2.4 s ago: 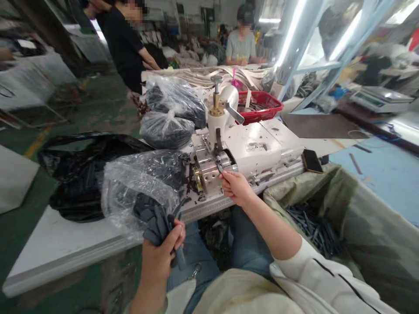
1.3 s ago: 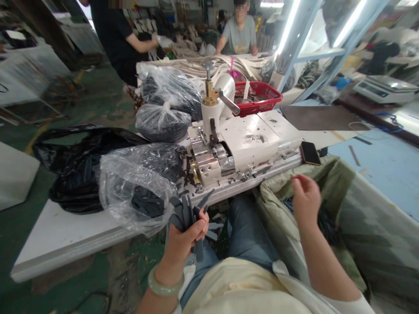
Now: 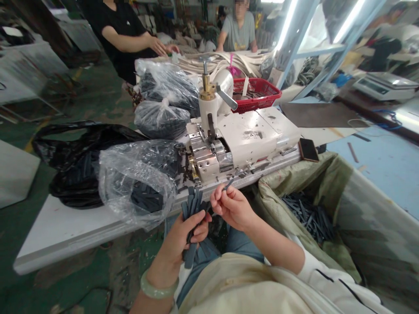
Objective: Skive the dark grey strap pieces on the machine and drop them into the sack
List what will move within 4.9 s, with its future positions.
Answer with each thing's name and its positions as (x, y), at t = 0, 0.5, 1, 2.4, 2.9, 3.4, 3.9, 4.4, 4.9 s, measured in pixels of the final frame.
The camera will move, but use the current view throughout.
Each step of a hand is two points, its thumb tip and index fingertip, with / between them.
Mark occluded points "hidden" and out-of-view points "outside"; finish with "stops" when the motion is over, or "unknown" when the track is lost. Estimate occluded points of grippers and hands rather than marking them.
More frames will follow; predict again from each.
bundle of dark grey straps: (192, 215) (186, 212) (188, 211) (194, 208) (198, 222) (187, 213) (184, 211) (182, 210) (163, 209)
dark grey strap piece: hidden hidden hidden hidden (209, 214) (220, 203) (218, 205) (217, 207) (213, 204)
left hand: (205, 211)/(207, 221) (203, 214)/(202, 214) (204, 211)/(202, 213) (207, 210)/(210, 213) (209, 226)/(214, 229) (205, 211)/(203, 209) (201, 208)/(203, 217) (198, 206)/(197, 212) (183, 204)/(185, 207)
right hand: (222, 193)/(218, 198) (221, 192)/(217, 191) (217, 198)/(212, 194) (294, 187)/(290, 188) (212, 204)/(218, 214) (237, 189)/(240, 198) (237, 199)/(235, 199) (242, 196)/(233, 190) (212, 200)/(207, 212)

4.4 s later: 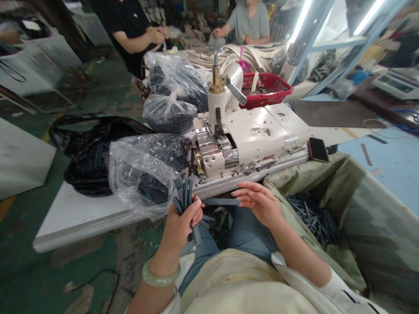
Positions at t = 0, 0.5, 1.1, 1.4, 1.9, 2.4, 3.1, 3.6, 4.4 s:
bundle of dark grey straps: (187, 202) (168, 200) (152, 196) (152, 196) (161, 195) (196, 201) (204, 207) (213, 217) (185, 205)
dark grey strap piece: (221, 201) (218, 199) (221, 155) (220, 153) (248, 163) (257, 176) hidden hidden hidden
dark grey strap piece: hidden hidden hidden hidden hidden hidden hidden (223, 203) (225, 195)
left hand: (203, 200)/(201, 205) (189, 197)/(190, 200) (173, 195)/(174, 197) (173, 195)/(174, 197) (181, 195)/(181, 197) (212, 201)/(212, 203) (221, 208)/(221, 211) (225, 219)/(228, 223) (204, 202)/(201, 204)
right hand: (247, 192)/(238, 186) (217, 194)/(212, 206) (220, 153)/(220, 166) (220, 149)/(220, 160) (249, 158)/(246, 156) (259, 172)/(258, 165) unknown

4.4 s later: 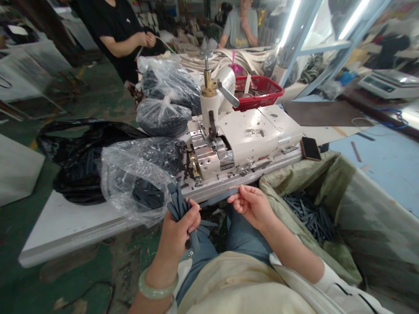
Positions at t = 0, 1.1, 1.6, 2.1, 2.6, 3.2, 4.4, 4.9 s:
bundle of dark grey straps: (179, 209) (174, 206) (177, 207) (169, 204) (167, 201) hidden (188, 208) (190, 223)
dark grey strap piece: (220, 197) (207, 200) (202, 200) (209, 197) (211, 169) (219, 150) hidden hidden
dark grey strap piece: hidden hidden hidden hidden hidden hidden (220, 192) (208, 222)
left hand: (199, 205)/(197, 208) (192, 202)/(194, 208) (195, 204)/(193, 211) (187, 201)/(186, 206) (185, 195)/(186, 204) unknown
right hand: (238, 188)/(235, 193) (223, 209)/(213, 204) (215, 206)/(206, 200) (233, 193)/(236, 179) (212, 172)/(212, 182) (222, 145)/(222, 156) (227, 177)/(228, 187) (212, 212)/(205, 201)

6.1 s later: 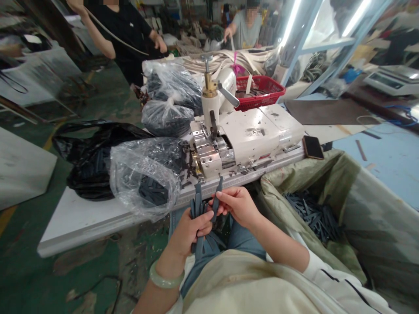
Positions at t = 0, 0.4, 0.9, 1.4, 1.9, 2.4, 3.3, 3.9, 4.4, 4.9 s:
bundle of dark grey straps: (198, 211) (193, 207) (187, 205) (188, 207) (193, 225) (194, 214) (182, 212) (182, 213) (198, 207) (177, 213)
dark grey strap piece: (217, 200) (218, 158) (217, 152) hidden hidden hidden hidden hidden hidden hidden
dark grey strap piece: hidden hidden hidden hidden (217, 192) (219, 205) (217, 156) (265, 165) hidden hidden
left hand: (214, 211)/(212, 213) (210, 208)/(208, 212) (203, 205)/(201, 210) (204, 207)/(202, 211) (207, 220)/(214, 225) (209, 205)/(210, 214) (196, 199)/(196, 209) (197, 200)/(196, 209) (212, 199)/(213, 204) (189, 205)/(191, 212)
right hand: (216, 193)/(211, 201) (219, 164)/(217, 171) (218, 151)/(219, 159) (303, 185)/(315, 182) (224, 172)/(221, 184) (233, 196)/(227, 203) (216, 151)/(218, 163) (270, 158)/(261, 166) (245, 206)/(237, 211) (218, 215)/(226, 227)

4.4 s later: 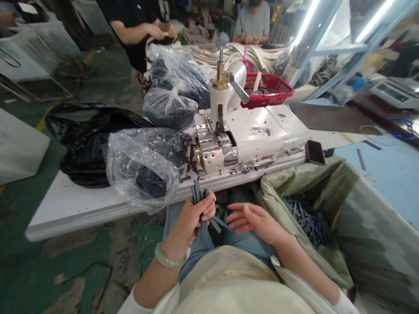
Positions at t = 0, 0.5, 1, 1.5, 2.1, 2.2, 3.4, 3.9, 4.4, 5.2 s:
bundle of dark grey straps: (199, 202) (177, 207) (185, 206) (185, 209) (196, 211) (198, 210) (183, 206) (190, 211) (197, 216) (187, 212)
dark grey strap piece: hidden (206, 214) (213, 195) (220, 195) (221, 198) (222, 197) (224, 143) hidden hidden hidden
dark grey strap piece: hidden hidden hidden hidden hidden hidden hidden hidden (203, 208) (219, 197)
left hand: (214, 196)/(214, 201) (189, 200)/(190, 207) (203, 200)/(197, 208) (204, 205)/(205, 209) (213, 209)/(210, 214) (213, 209)/(210, 213) (201, 200)/(199, 209) unknown
right hand: (246, 205)/(237, 210) (218, 212)/(226, 225) (229, 195)/(225, 189) (230, 189)/(226, 189) (232, 182)/(224, 189) (233, 183)/(224, 187) (226, 142)/(227, 151) (291, 187)/(290, 185) (201, 208)/(207, 208) (234, 187)/(236, 193)

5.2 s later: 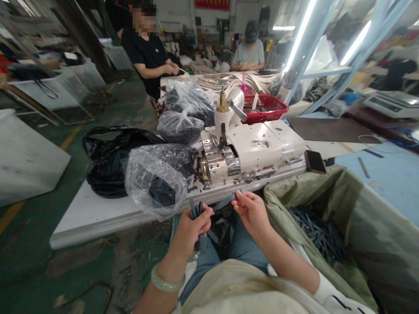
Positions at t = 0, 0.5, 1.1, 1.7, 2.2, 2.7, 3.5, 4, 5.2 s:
bundle of dark grey straps: (196, 215) (199, 216) (200, 217) (194, 209) (189, 209) (193, 212) (174, 210) (197, 212) (200, 210)
dark grey strap piece: (224, 201) (234, 212) (225, 222) (221, 204) (222, 158) (276, 179) hidden hidden hidden
dark grey strap piece: hidden hidden hidden hidden hidden hidden (214, 219) (221, 220) (223, 218)
left hand: (214, 208)/(210, 214) (217, 218)/(212, 225) (217, 218)/(218, 217) (208, 209)/(208, 204) (202, 204)/(204, 203) (208, 206)/(209, 206) (187, 197)/(189, 199) (212, 205)/(205, 210) (212, 203)/(212, 205)
right hand: (237, 192)/(239, 198) (229, 204)/(220, 226) (236, 234)/(220, 220) (220, 198)/(221, 210) (222, 157)/(222, 165) (279, 174)/(274, 180) (222, 226)/(225, 240) (234, 214)/(224, 227) (222, 215)/(211, 220)

